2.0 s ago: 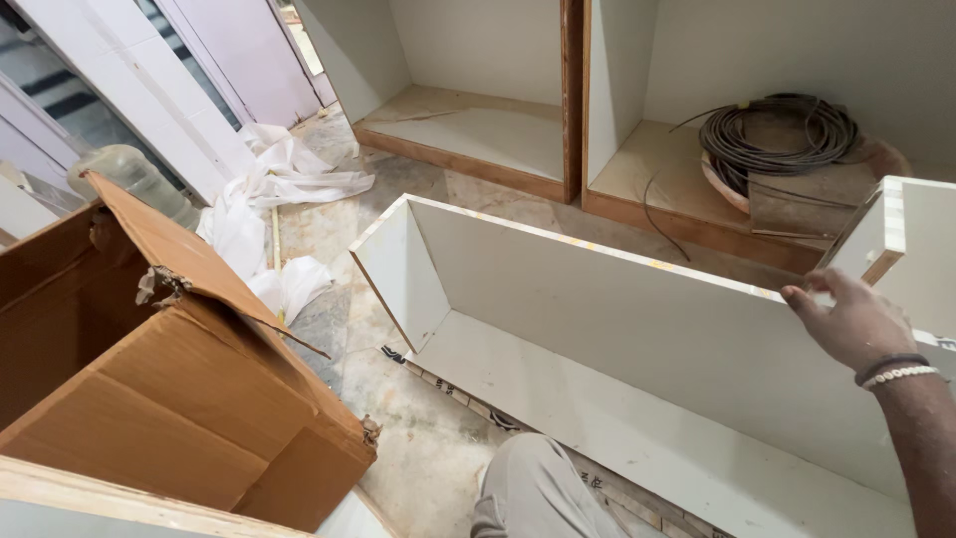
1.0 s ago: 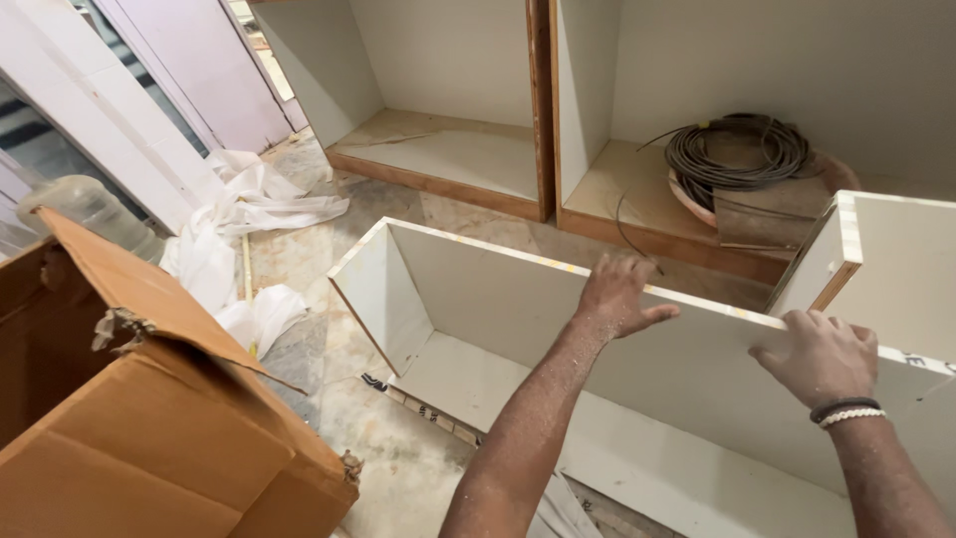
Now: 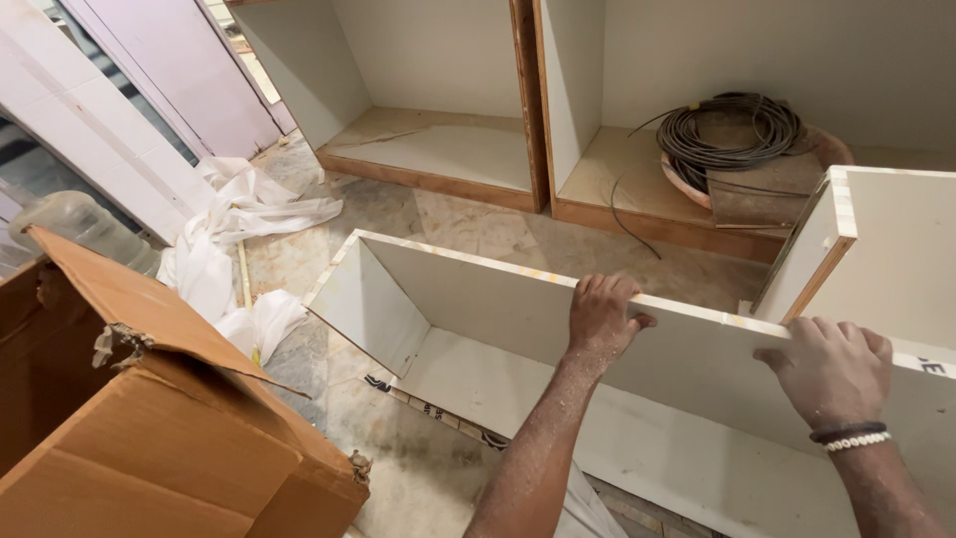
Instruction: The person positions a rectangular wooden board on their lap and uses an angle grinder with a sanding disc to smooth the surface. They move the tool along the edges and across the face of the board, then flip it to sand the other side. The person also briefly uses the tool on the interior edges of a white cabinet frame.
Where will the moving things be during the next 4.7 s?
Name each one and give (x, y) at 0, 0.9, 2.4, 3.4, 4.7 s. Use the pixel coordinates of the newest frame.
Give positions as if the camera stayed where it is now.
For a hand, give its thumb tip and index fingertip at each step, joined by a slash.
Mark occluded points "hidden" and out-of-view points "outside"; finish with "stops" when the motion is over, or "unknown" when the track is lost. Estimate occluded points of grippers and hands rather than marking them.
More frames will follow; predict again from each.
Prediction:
plywood cabinet frame with white interior: (635, 396) (639, 433) (723, 442) (623, 417) (712, 451)
left hand: (653, 325)/(636, 296) (647, 439)/(616, 408) (607, 424)/(586, 406) (592, 422)/(572, 405) (596, 448)/(590, 443)
right hand: (756, 354)/(791, 334) (767, 513)/(800, 462) outside outside outside

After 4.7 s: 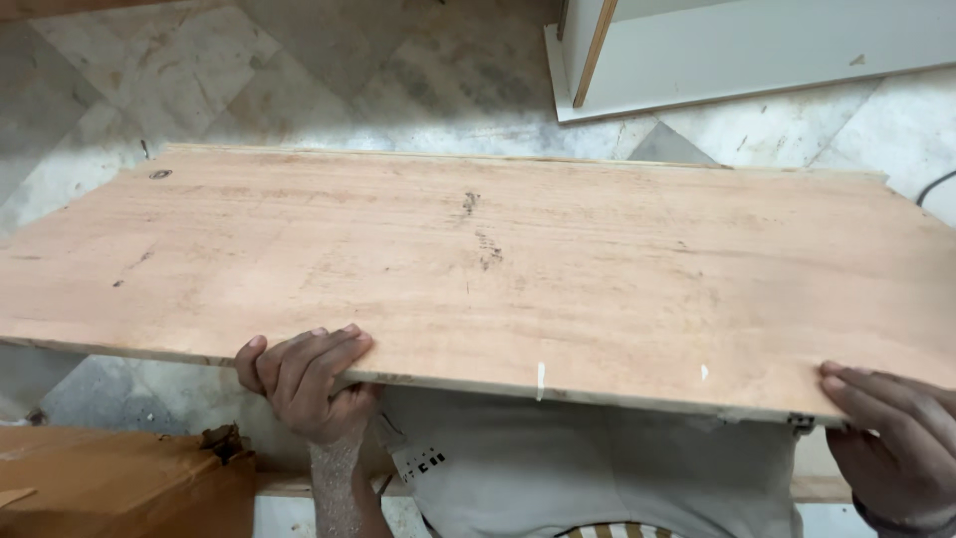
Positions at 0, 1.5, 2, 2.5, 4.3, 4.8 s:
plywood cabinet frame with white interior: (508, 272) (511, 288) (508, 276) (513, 266) (519, 270) (554, 251)
left hand: (366, 359)/(366, 347) (390, 377)/(370, 354) (385, 377)/(365, 355) (387, 386)/(361, 362) (313, 396)/(316, 368) (329, 383)/(318, 354)
right hand: (836, 410)/(834, 380) (826, 413)/(857, 409) (841, 423)/(864, 420) (815, 390)/(828, 385) unknown

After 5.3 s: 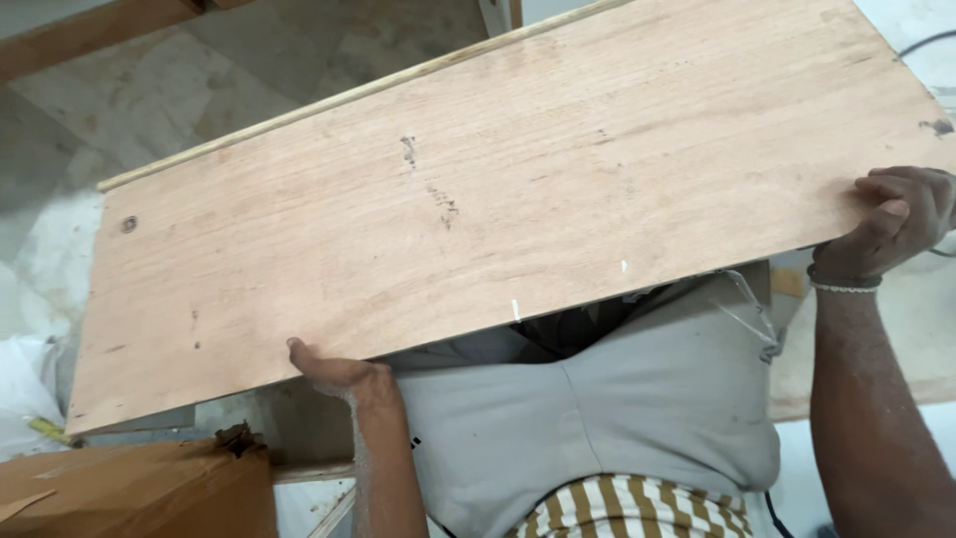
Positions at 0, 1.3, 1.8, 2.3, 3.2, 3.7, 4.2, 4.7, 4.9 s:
plywood cabinet frame with white interior: (500, 194) (337, 287) (434, 282) (440, 270) (426, 220) (455, 205) (459, 207) (471, 190) (474, 200)
left hand: (293, 345)/(302, 331) (296, 351)/(319, 323) (313, 358)/(346, 339) (309, 353)/(341, 332) (292, 359)/(328, 334) (317, 340)/(346, 321) (304, 330)/(334, 312) (350, 320)/(361, 316) (363, 326)/(380, 327)

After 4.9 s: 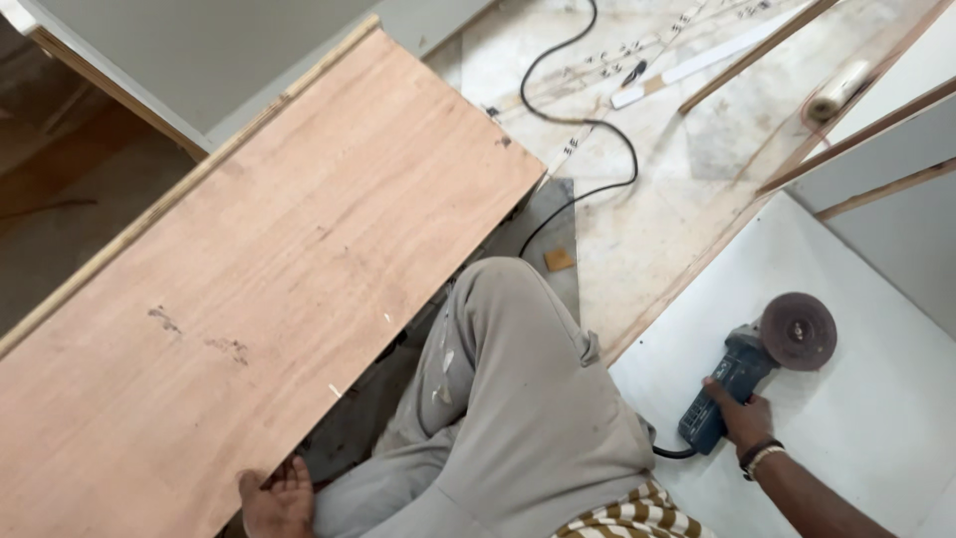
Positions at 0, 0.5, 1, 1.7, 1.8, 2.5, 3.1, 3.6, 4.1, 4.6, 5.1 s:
plywood cabinet frame with white interior: (254, 306) outside stops
angle grinder with sanding disc: (744, 368) (692, 290) (311, 361) (291, 477) (272, 495) (334, 463) (356, 460) outside (313, 510) (286, 479) outside
left hand: (248, 469)/(267, 460) (317, 421)/(334, 416) (346, 407)/(350, 381) (373, 418)/(380, 412) (371, 420)/(376, 412) (368, 424)/(386, 410) (379, 428)/(396, 411) (426, 468)/(460, 430) (468, 432)/(427, 379) (373, 449)/(350, 388) outside
right hand: (708, 376)/(719, 389) (666, 301)/(671, 291) (352, 421)/(353, 348) (384, 482)/(372, 420) (386, 484)/(377, 421) outside (441, 482)/(439, 472) (455, 405)/(431, 434) (387, 372)/(380, 355) (300, 375)/(304, 365) outside

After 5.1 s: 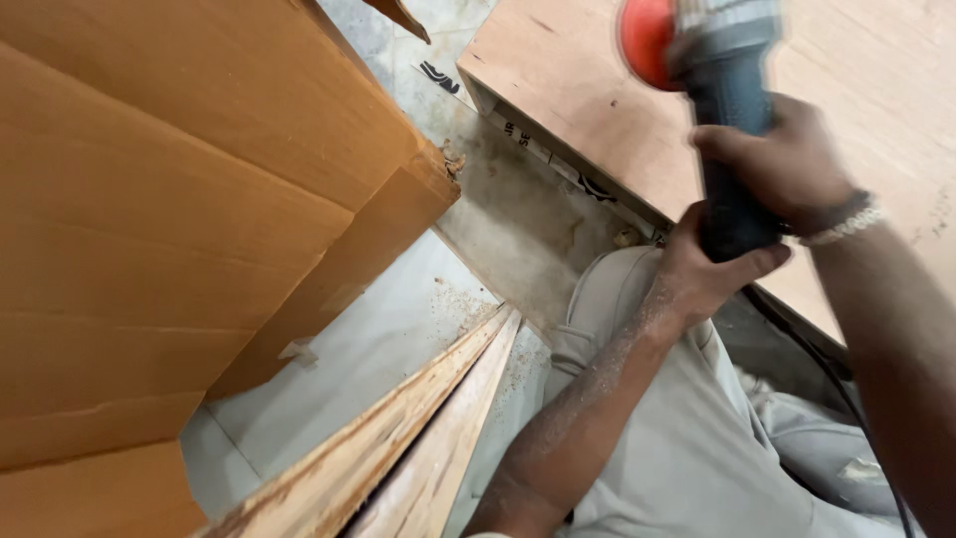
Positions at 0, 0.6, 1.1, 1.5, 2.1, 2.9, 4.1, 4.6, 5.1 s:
angle grinder with sanding disc: (729, 105) (498, 76) (510, 82) (495, 78) (493, 86) (490, 90) (500, 95) (492, 109) (543, 95)
left hand: (786, 251)/(746, 216) (599, 166)/(563, 141) (598, 171)/(572, 151) (587, 168)/(559, 147) (579, 167)/(555, 149) (570, 173)/(556, 160) (579, 181)/(559, 162) (578, 184)/(560, 168) (612, 193)/(598, 172)
right hand: (699, 140)/(715, 132) (493, 114)/(521, 72) (503, 116)/(534, 80) (490, 118)/(520, 79) (489, 124)/(519, 91) (486, 130)/(516, 94) (496, 136)/(527, 99) (491, 148)/(521, 116) (529, 137)/(570, 109)

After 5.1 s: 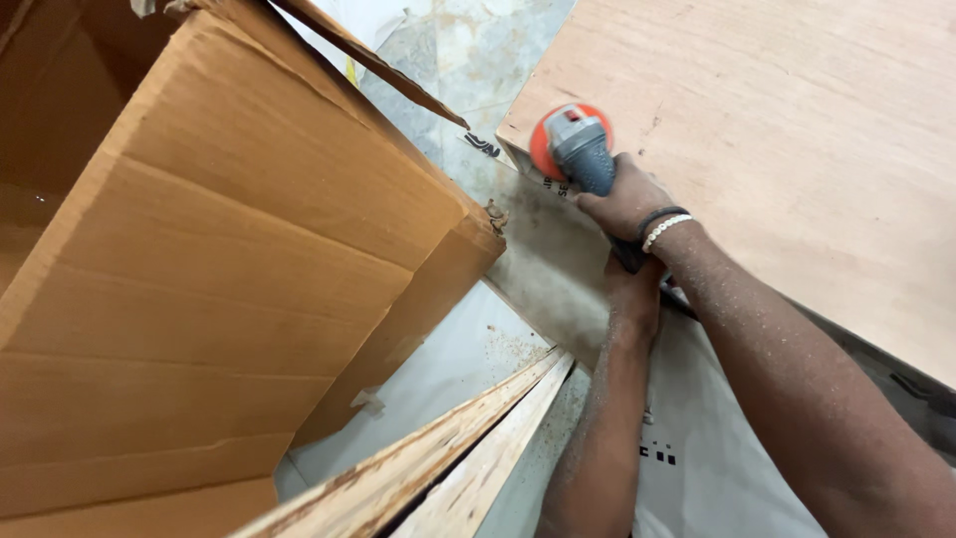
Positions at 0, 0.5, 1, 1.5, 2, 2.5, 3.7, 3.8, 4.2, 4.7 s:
angle grinder with sanding disc: (590, 164) (678, 156) outside outside (672, 190) (585, 192) (624, 188) (639, 184) (594, 195) (641, 173)
left hand: (669, 247)/(652, 227) (729, 289)/(694, 239) outside outside (744, 287)/(730, 249) (647, 261)/(645, 236) (681, 264)/(678, 238) (686, 266)/(684, 237) (663, 267)/(656, 239) (680, 260)/(686, 237)
right hand: (581, 203)/(617, 172) (664, 198)/(695, 165) outside outside (664, 230)/(673, 181) (582, 229)/(593, 186) (617, 222)/(634, 182) (627, 215)/(645, 180) (598, 232)/(608, 184) (627, 206)/(650, 172)

